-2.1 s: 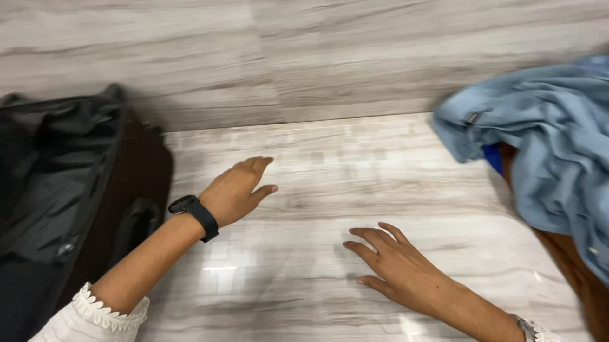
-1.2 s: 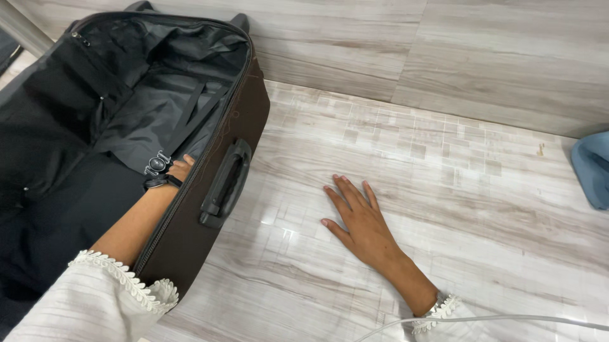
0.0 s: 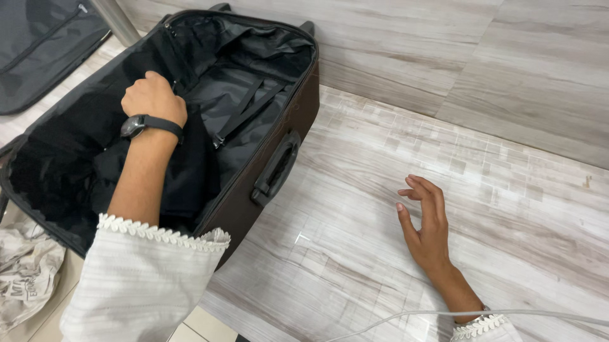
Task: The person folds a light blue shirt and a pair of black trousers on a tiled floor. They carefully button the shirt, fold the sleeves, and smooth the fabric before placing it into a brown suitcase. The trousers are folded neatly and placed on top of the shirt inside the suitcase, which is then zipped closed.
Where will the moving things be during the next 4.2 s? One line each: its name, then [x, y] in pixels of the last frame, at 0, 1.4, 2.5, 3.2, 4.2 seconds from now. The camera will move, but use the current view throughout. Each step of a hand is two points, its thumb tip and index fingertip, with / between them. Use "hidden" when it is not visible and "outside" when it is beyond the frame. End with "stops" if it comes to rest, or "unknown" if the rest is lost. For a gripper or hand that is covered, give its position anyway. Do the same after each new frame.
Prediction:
black trousers with striped trim: [176, 161] [410, 182] [427, 198] [460, 194] [446, 193]
left hand: [172, 99]/[157, 90] [488, 253]/[494, 216] [395, 168]/[384, 153] [439, 189]/[439, 165] [433, 189]/[435, 165]
right hand: [399, 202]/[406, 180] [515, 198]/[486, 189] [448, 279]/[433, 251] [481, 236]/[523, 199] [478, 239]/[497, 207]

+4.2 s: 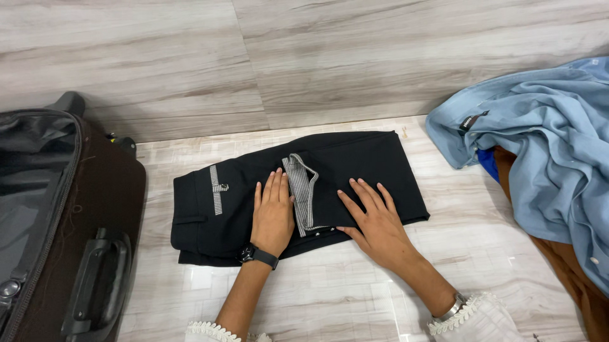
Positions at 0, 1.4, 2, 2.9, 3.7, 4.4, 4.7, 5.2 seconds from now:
black trousers with striped trim: [304, 195] [356, 185] [353, 186] [353, 185] [355, 183] [351, 183] [353, 184] [349, 232]
left hand: [292, 196]/[284, 174] [292, 195]/[285, 174] [292, 195]/[285, 175] [290, 195]/[285, 175] [290, 196]/[286, 176] [291, 196]/[286, 176] [292, 199]/[286, 178] [323, 301]/[303, 247]
right hand: [339, 228]/[341, 192] [502, 180]/[529, 176] [359, 226]/[360, 199] [363, 218]/[362, 204] [381, 201]/[380, 195] [435, 167]/[438, 167] [435, 169]/[434, 172] [490, 187]/[474, 187]

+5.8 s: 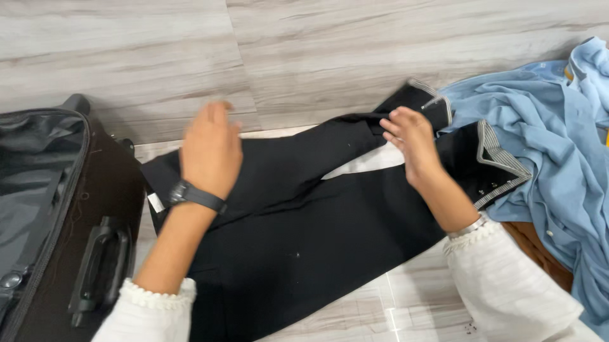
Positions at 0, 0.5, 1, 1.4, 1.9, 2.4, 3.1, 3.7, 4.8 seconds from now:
black trousers with striped trim: [319, 214] [325, 207] [325, 207] [323, 202] [324, 192] [328, 193] [330, 200] [340, 228] [356, 252]
left hand: [239, 130]/[229, 112] [315, 198]/[298, 167] [311, 196]/[297, 165] [310, 197]/[297, 164] [309, 202]/[299, 168] [308, 200]/[299, 170] [311, 202]/[291, 164] [312, 213]/[281, 183] [300, 273]/[290, 224]
right hand: [399, 113]/[398, 108] [380, 172]/[389, 148] [391, 151]/[402, 122] [414, 139]/[416, 121] [444, 135]/[450, 127] [407, 125]/[411, 105] [376, 164]/[377, 144] [395, 212]/[397, 200] [415, 244]/[432, 218]

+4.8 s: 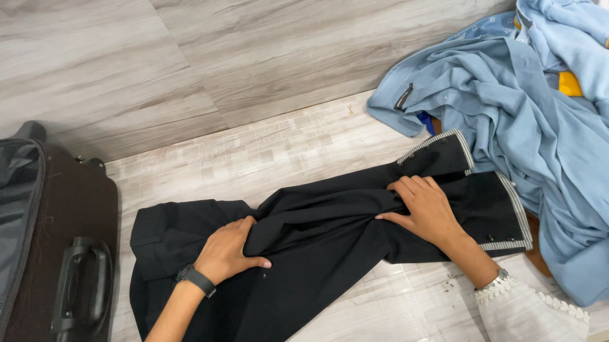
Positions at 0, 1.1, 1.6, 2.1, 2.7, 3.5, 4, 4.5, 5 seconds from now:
black trousers with striped trim: [319, 237] [513, 80] [171, 194] stops
brown suitcase: [52, 242] [52, 242] [52, 242] [52, 242] outside outside outside outside outside
left hand: [269, 268]/[254, 222] [381, 137]/[395, 99] [271, 213]/[277, 181] [72, 238]/[29, 192] [48, 283]/[69, 267] [69, 293]/[87, 283] outside outside outside
right hand: [378, 218]/[391, 190] [574, 185]/[578, 162] [373, 234]/[358, 221] [266, 270]/[252, 264] [37, 308]/[4, 295] [36, 277]/[63, 276] [46, 276]/[72, 280] stops

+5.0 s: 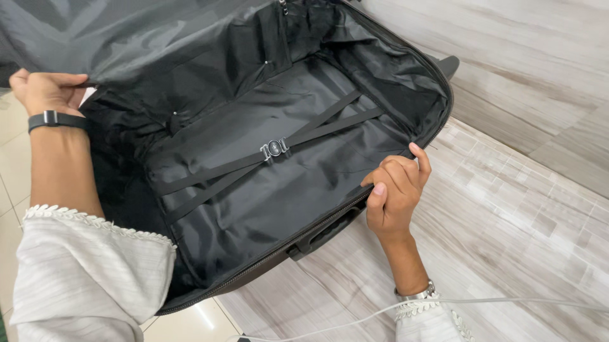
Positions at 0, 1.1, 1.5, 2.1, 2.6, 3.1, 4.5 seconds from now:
brown suitcase: [262, 152] [235, 148] [246, 156] [339, 190] [418, 223] [432, 215] [318, 172]
left hand: [72, 77]/[31, 58] [74, 91]/[73, 78] [74, 137]/[82, 136] [223, 46]/[215, 65] [563, 228]/[561, 156] [554, 240]/[572, 174] [346, 82]/[331, 52]
right hand: [377, 178]/[366, 187] [382, 181]/[372, 184] [344, 221]/[369, 192] outside outside outside [481, 170]/[485, 155]

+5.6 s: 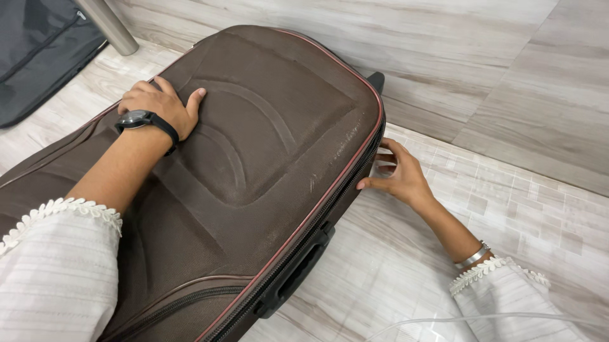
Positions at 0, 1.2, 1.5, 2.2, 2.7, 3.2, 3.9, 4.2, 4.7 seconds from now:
left hand: [201, 94]/[153, 77] [188, 88]/[135, 82] [187, 87]/[135, 81] [178, 103]/[152, 87] [17, 184]/[28, 179] [30, 200]/[33, 177] [29, 192]/[34, 187] [8, 197]/[11, 193] outside
right hand: [358, 188]/[376, 140] [358, 158]/[362, 148] [354, 174]/[359, 161] [352, 203]/[354, 185] [327, 217]/[327, 205] [226, 262]/[208, 252] [224, 256]/[218, 252] outside outside

